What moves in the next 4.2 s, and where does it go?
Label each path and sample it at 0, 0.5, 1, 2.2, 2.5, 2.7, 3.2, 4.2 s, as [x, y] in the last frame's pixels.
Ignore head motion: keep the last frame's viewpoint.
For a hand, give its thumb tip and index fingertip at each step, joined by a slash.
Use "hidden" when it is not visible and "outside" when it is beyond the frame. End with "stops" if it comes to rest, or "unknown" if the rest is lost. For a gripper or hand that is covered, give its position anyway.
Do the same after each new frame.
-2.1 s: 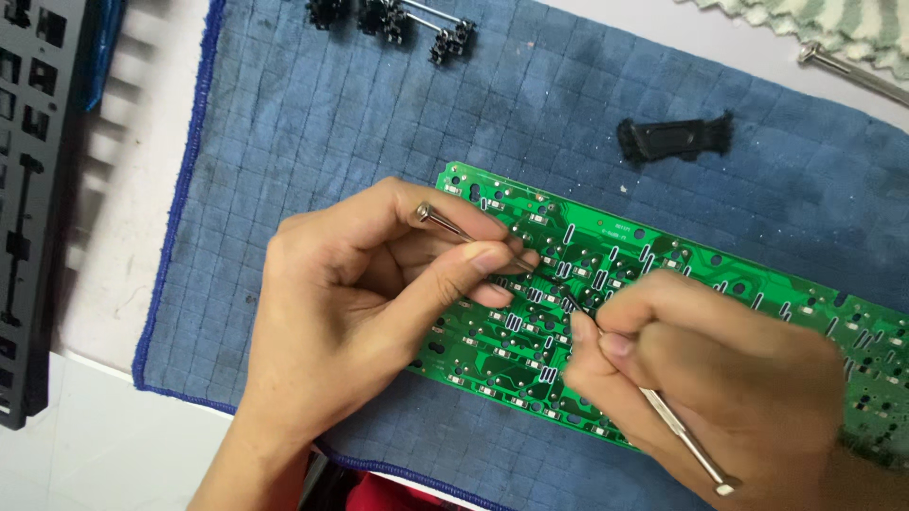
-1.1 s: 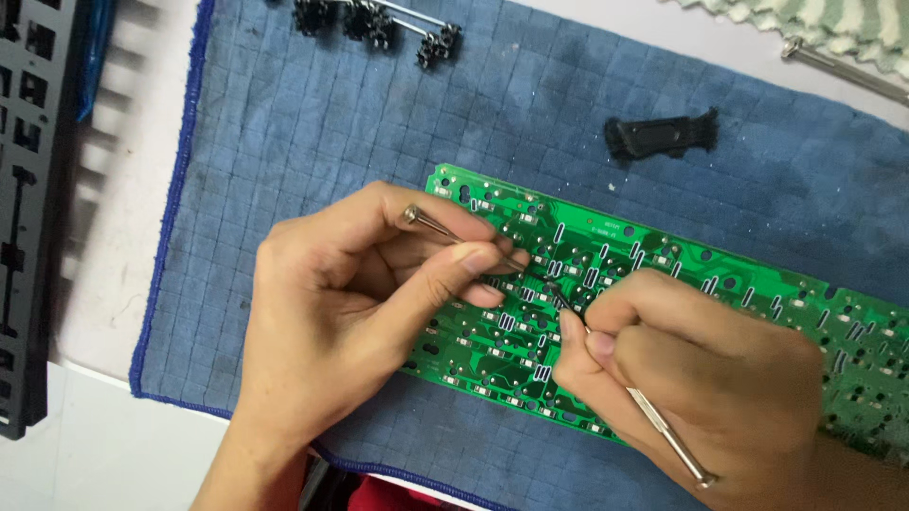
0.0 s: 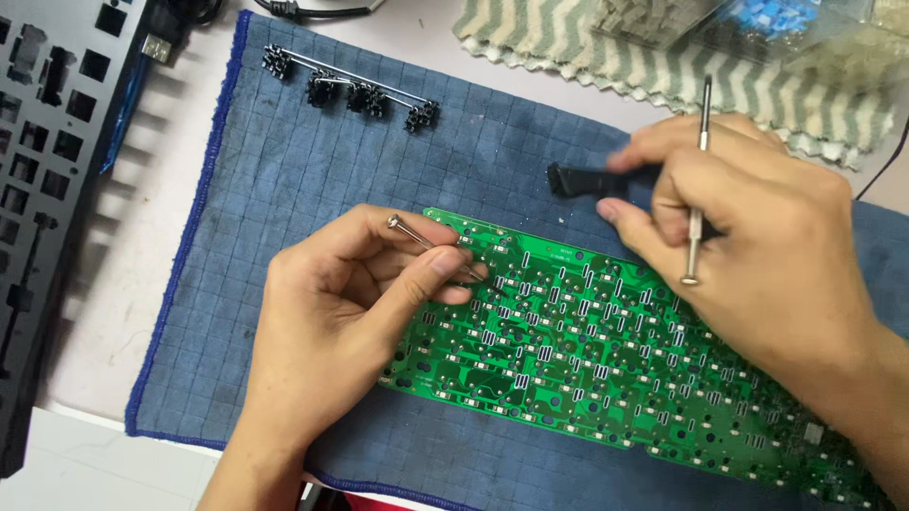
small silver precision screwdriver: [440, 253] [441, 255] [440, 250] [450, 265] stops
long silver precision screwdriver: [699, 192] [641, 316] [636, 319] [643, 352] [605, 361] [595, 365] [595, 371] [598, 374]
small black plastic brush: [596, 182] [548, 319] hidden [571, 203] stops
right hand: [605, 205]/[685, 241] [572, 304]/[668, 348] [562, 287]/[626, 338] [574, 337]/[641, 357] [549, 329]/[615, 365] [535, 334]/[604, 362] [539, 330]/[606, 364] [541, 332]/[599, 360]

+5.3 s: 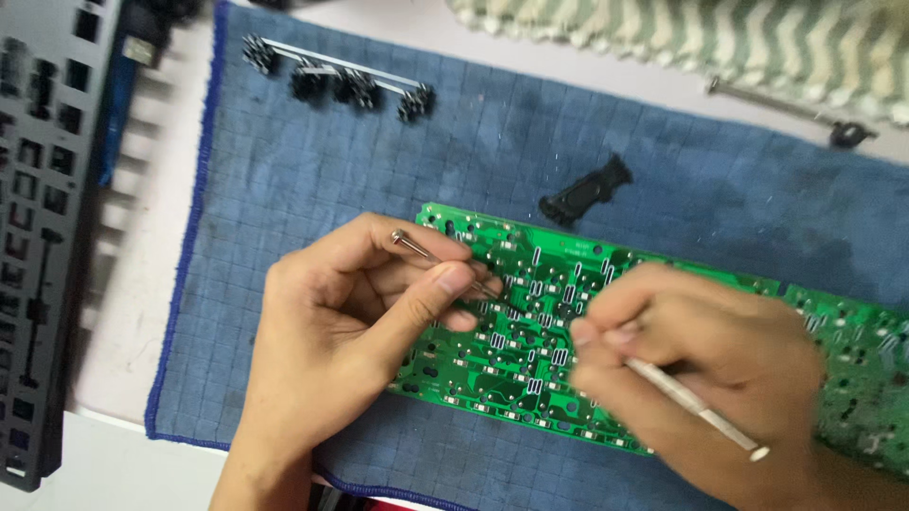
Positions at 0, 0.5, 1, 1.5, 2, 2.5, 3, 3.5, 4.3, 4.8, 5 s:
small silver precision screwdriver: [452, 271] [420, 255] [421, 270] [409, 281] [476, 323] [456, 288] [454, 275] stops
long silver precision screwdriver: [655, 375] outside outside outside [828, 355] [666, 349] [628, 376] [622, 374] [612, 375] [611, 370] [622, 370]
green keyboard circuit board: [646, 358] [661, 367] [676, 368] [648, 343] stops
left hand: [465, 277]/[464, 264] [430, 260]/[436, 244] [426, 267]/[441, 260] [412, 275]/[428, 271] [488, 325]/[491, 310] [461, 286]/[469, 278] [464, 274]/[469, 263] stops
right hand: [573, 337]/[637, 372] [804, 375]/[819, 304] [860, 385]/[898, 280] outside [869, 320]/[767, 300] [582, 327]/[638, 338] [555, 339]/[629, 374] [558, 331]/[606, 365] [545, 322]/[634, 382] [547, 323]/[641, 376] [552, 323]/[648, 372]

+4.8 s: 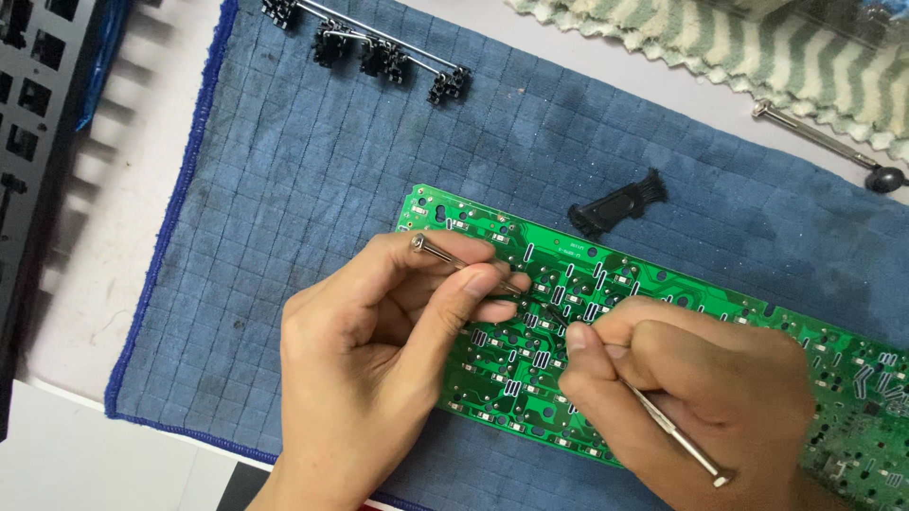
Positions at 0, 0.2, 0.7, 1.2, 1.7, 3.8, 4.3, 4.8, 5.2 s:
small silver precision screwdriver: [476, 274] [474, 273] [475, 272] [475, 271] [475, 269] [482, 281] [483, 291] [486, 288] [487, 284]
long silver precision screwdriver: [635, 393] [647, 395] [648, 391] [651, 392] [648, 391] hidden [787, 394] [657, 416] [635, 413]
left hand: [489, 275]/[492, 266] [489, 275]/[492, 266] [489, 275]/[494, 263] [488, 272]/[492, 269] [490, 270]/[487, 272] [496, 284]/[500, 279] [498, 294]/[504, 290] [498, 290]/[504, 277] [501, 288]/[503, 274]

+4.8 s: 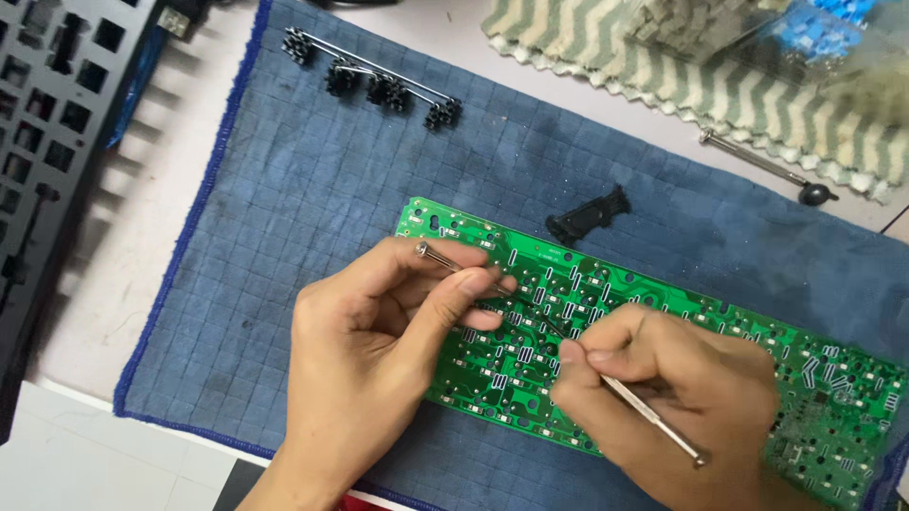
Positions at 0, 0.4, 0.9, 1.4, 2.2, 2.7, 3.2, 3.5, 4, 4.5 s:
long silver precision screwdriver: [622, 390] [603, 388] [598, 393] [596, 391] [605, 386] [610, 388] [646, 382] [640, 392] [643, 364] [611, 385]
right hand: [561, 341]/[623, 382] [548, 353]/[615, 385] [557, 335]/[612, 400] [557, 337]/[618, 396] [551, 342]/[618, 381] [554, 345]/[623, 386] [579, 348]/[613, 334] [558, 350]/[617, 370] [590, 353]/[638, 366] [559, 344]/[630, 387]

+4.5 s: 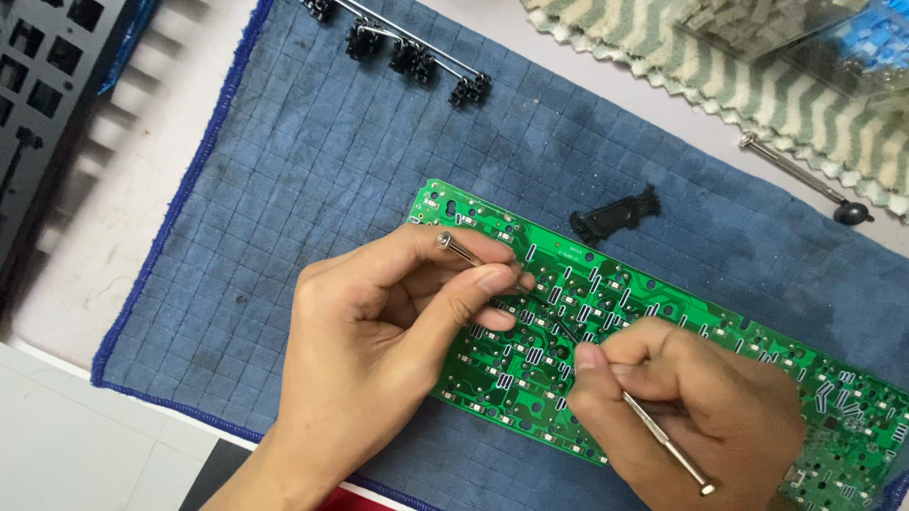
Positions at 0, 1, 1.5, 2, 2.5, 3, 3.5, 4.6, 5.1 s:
small silver precision screwdriver: [493, 273] [491, 270] [494, 270] [494, 270] [493, 270] [485, 264] [484, 266] [473, 253] [475, 253]
left hand: [501, 273]/[506, 267] [501, 269]/[506, 264] [504, 268]/[508, 263] [506, 269]/[508, 262] [508, 271]/[509, 263] [501, 266]/[503, 259] [499, 267]/[503, 258] [485, 257]/[490, 242] [487, 258]/[492, 243]
right hand: [575, 350]/[649, 403] [565, 364]/[634, 406] [570, 362]/[639, 406] [575, 365]/[629, 404] [577, 372]/[624, 406] [568, 365]/[622, 411] [563, 348]/[653, 404] [563, 351]/[656, 400] [561, 348]/[647, 396]

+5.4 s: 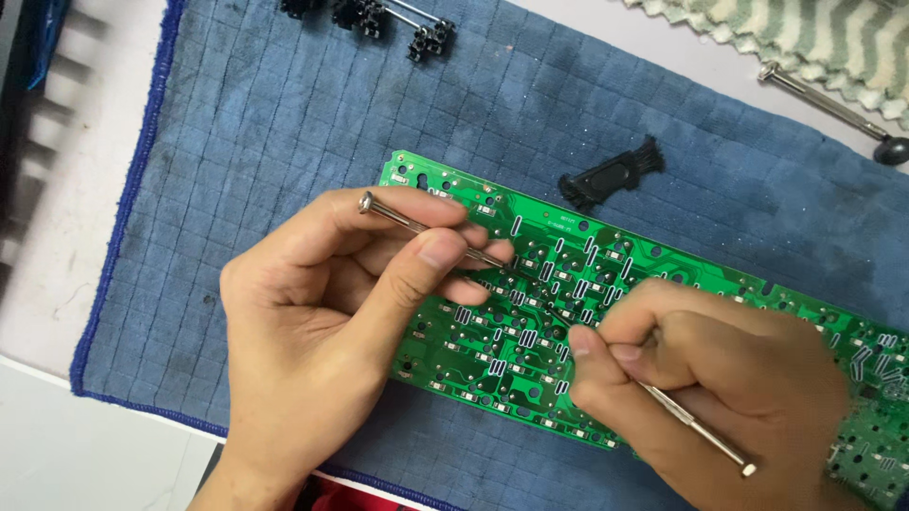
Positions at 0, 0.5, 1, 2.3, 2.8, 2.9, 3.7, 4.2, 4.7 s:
small silver precision screwdriver: [443, 238] [441, 241] [440, 236] [454, 275] [453, 269] [457, 269] [475, 280] [488, 263] [491, 257]
long silver precision screwdriver: [646, 386] [639, 387] [655, 383] [791, 300] [812, 237] [883, 232] [750, 373] [688, 405] [663, 396]
small black plastic brush: [611, 175] [611, 175] [611, 175] [622, 246] [651, 196] [652, 201] [668, 148] stops
left hand: [457, 243]/[460, 223] [455, 244]/[460, 226] [455, 241]/[462, 221] [447, 254]/[466, 272] [454, 258]/[463, 276] [459, 260]/[466, 275] [495, 281]/[483, 271] [516, 276]/[504, 246] [513, 274]/[498, 239]
right hand: [575, 345]/[673, 383] [564, 336]/[666, 387] [587, 334]/[658, 379] [631, 311]/[745, 419] [667, 254]/[725, 307] [680, 239]/[836, 353] [672, 342]/[707, 341] [603, 347]/[724, 417] [596, 342]/[668, 379]

